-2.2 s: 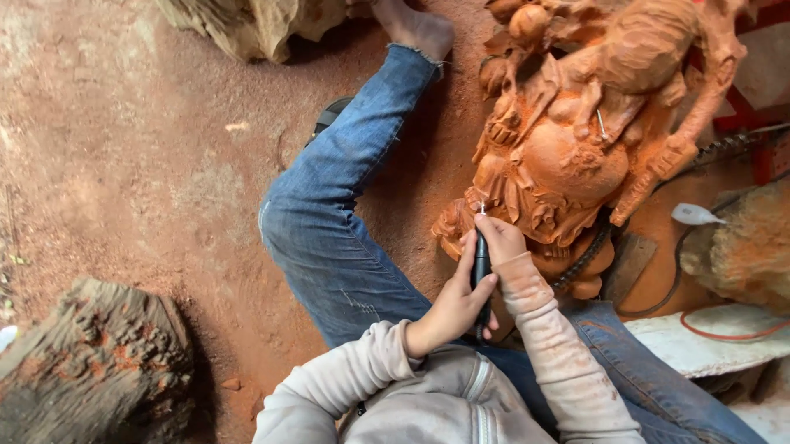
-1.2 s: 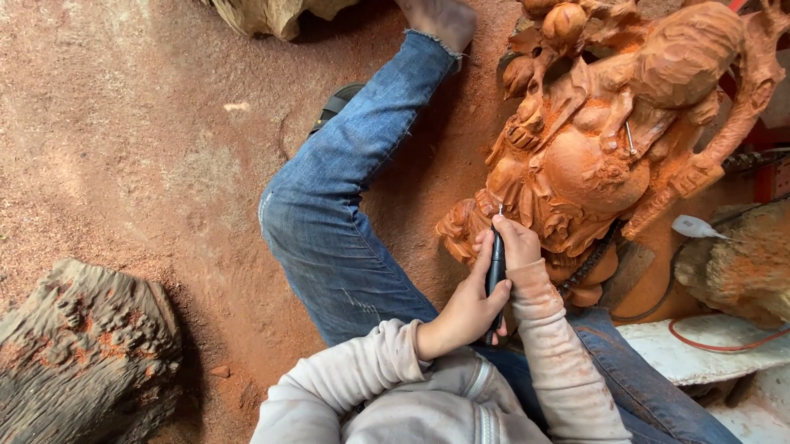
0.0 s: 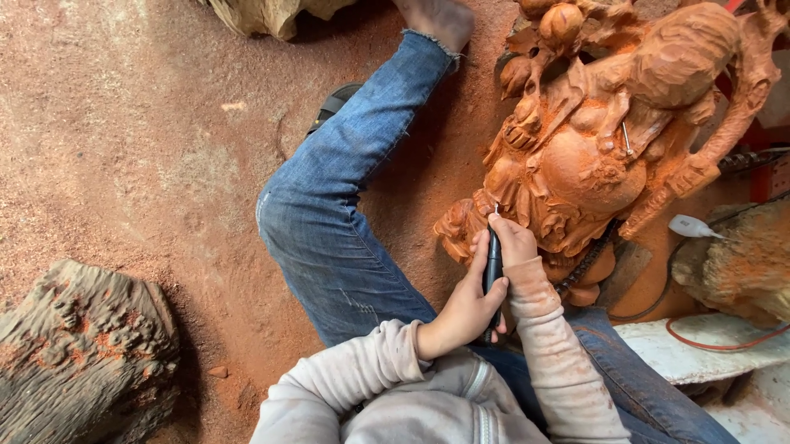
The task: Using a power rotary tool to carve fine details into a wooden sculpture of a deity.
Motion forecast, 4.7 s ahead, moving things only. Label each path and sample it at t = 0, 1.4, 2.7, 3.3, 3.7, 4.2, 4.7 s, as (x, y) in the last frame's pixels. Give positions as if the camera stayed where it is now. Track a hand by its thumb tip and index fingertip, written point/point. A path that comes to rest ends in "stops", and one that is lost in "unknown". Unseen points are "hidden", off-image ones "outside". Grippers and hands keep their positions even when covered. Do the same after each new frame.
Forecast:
black rotary carving tool: (492, 274) (512, 287) (517, 283) (517, 282) (513, 282) (473, 264) (465, 255)
left hand: (500, 283)/(481, 233) (525, 302)/(494, 248) (525, 292)/(498, 244) (523, 292)/(496, 244) (525, 294)/(500, 243) (480, 282)/(473, 234) (470, 278)/(471, 231)
right hand: (479, 213)/(479, 239) (494, 235)/(517, 266) (500, 228)/(524, 259) (497, 226)/(522, 257) (498, 225)/(522, 258) (476, 219)/(492, 249) (475, 217)/(480, 247)

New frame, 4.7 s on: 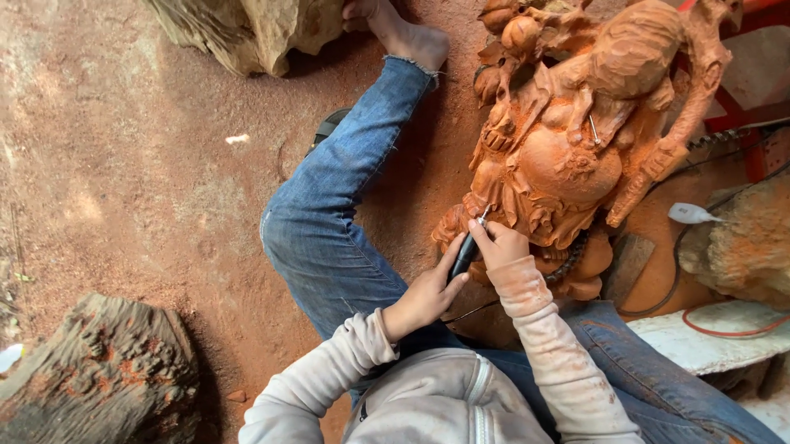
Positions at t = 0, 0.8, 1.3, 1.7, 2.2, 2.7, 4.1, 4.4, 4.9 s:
black rotary carving tool: (463, 258) (452, 249) (445, 243) stops
left hand: (469, 279)/(466, 233) (454, 268)/(453, 228) (443, 261)/(450, 222) (441, 261)/(449, 223) (439, 262)/(447, 223) (439, 262)/(447, 223) (436, 259)/(443, 220) (436, 259)/(442, 221) (446, 260)/(448, 221)
right hand: (469, 219)/(479, 248) (462, 213)/(462, 241) (468, 213)/(462, 232) (467, 214)/(461, 232) (465, 212)/(458, 233) (464, 212)/(458, 233) (462, 209)/(454, 233) (461, 207)/(454, 234) (453, 209)/(456, 237)

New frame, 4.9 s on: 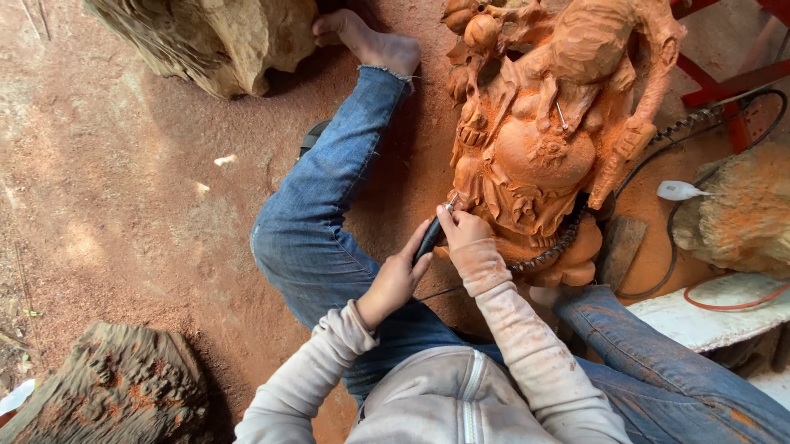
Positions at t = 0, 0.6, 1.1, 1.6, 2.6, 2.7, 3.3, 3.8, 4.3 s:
black rotary carving tool: (427, 243) (495, 269) (498, 264) (495, 261) (500, 256) (500, 255) (501, 258) (495, 261) (472, 258)
left hand: (432, 259)/(430, 220) (502, 279)/(473, 242) (503, 274)/(477, 238) (501, 270)/(475, 236) (506, 263)/(478, 231) (507, 262)/(478, 231) (504, 269)/(479, 234) (501, 270)/(477, 235) (479, 274)/(462, 232)
right hand: (435, 208)/(443, 234) (470, 225)/(487, 238) (477, 220)/(490, 233) (473, 219)/(486, 232) (474, 215)/(492, 229) (474, 214)/(492, 227) (481, 217)/(494, 230) (471, 220)/(489, 237) (465, 223)/(482, 237)

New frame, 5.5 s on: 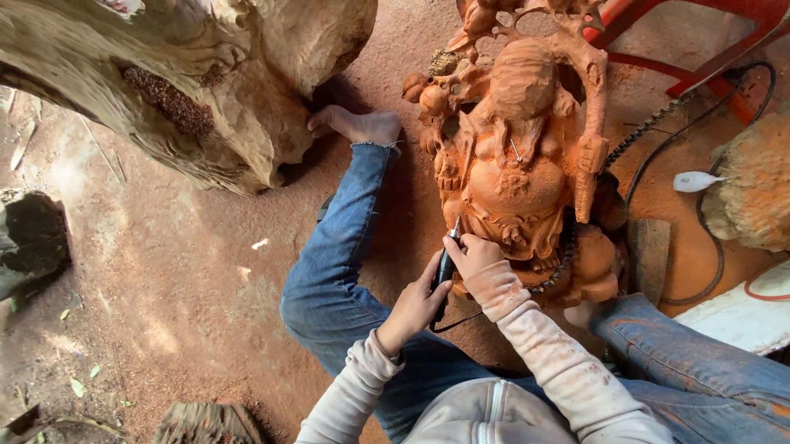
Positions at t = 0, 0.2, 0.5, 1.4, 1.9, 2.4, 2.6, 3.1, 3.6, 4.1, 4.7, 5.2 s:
black rotary carving tool: (443, 274) (442, 275) (438, 275) (437, 275) (437, 273) (466, 306) (502, 336) (697, 421) outside (776, 373) outside (766, 263)
left hand: (449, 283)/(441, 251) (448, 284)/(439, 251) (444, 285)/(436, 253) (443, 287)/(436, 252) (441, 286)/(436, 251) (473, 337)/(458, 288) (492, 374)/(495, 324) (495, 393)/(506, 357) (519, 401)/(541, 365) (523, 372)/(522, 363) (400, 218)/(373, 208) (457, 259)/(445, 255)
right hand: (444, 240)/(458, 253) (441, 241)/(455, 254) (440, 243)/(455, 257) (440, 243)/(455, 261) (443, 239)/(454, 261) (458, 281)/(465, 281) (505, 292)/(497, 303) (728, 385)/(706, 381) outside outside/(767, 312) outside outside/(748, 214)

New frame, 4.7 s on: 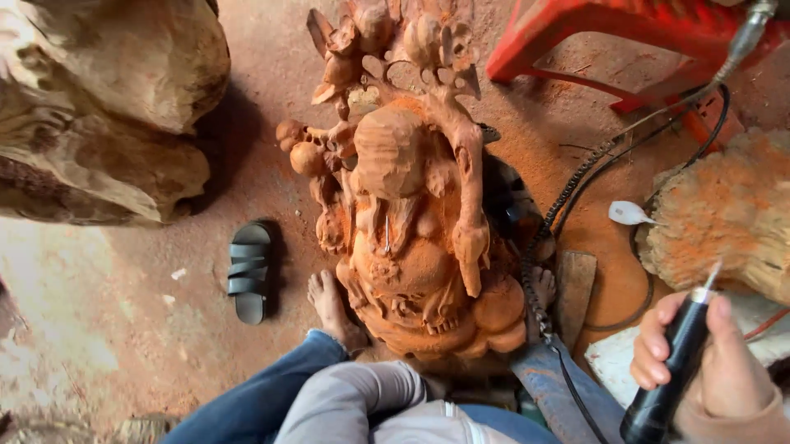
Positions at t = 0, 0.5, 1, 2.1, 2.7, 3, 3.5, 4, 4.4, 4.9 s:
black rotary carving tool: (673, 364) (634, 395) outside (495, 407) (463, 347) (483, 328) (503, 328) stops
left hand: (339, 285)/(317, 273) (406, 316)/(400, 308) (462, 387)/(457, 383) (459, 443)/(468, 421) (478, 383)/(449, 323) (501, 359)/(464, 297) (522, 333)/(511, 327) (522, 332)/(510, 328) (519, 335)/(509, 329) (519, 338)/(508, 331)
right hand: (721, 297)/(668, 318) (666, 311)/(620, 336) (588, 395)/(556, 413) (521, 354)/(490, 366) (452, 294)/(443, 300) (457, 272)/(455, 282) (456, 277)/(463, 300) stops

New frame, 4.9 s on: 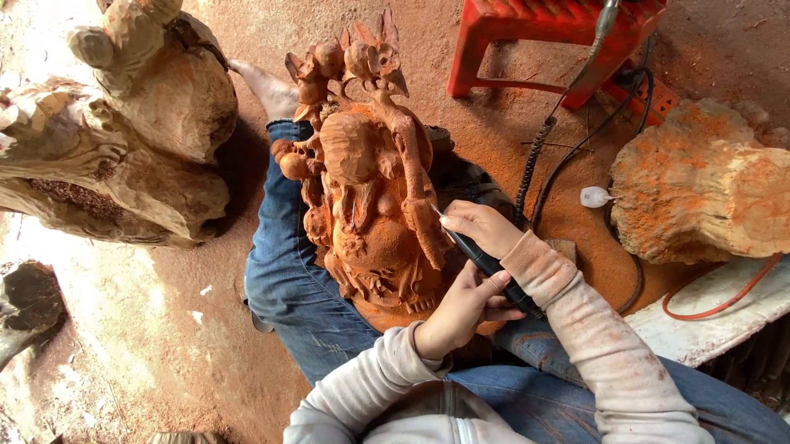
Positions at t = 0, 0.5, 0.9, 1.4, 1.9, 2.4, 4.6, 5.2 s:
black rotary carving tool: (491, 266) (490, 265) (488, 266) (488, 269) (487, 273) (486, 276) (471, 256) (482, 276)
right hand: (445, 223)/(457, 244) (442, 217)/(454, 238) (442, 217)/(455, 238) (444, 220)/(455, 242) (446, 224)/(456, 246) (446, 226)/(456, 248) (464, 209)/(457, 229) (472, 219)/(465, 243)

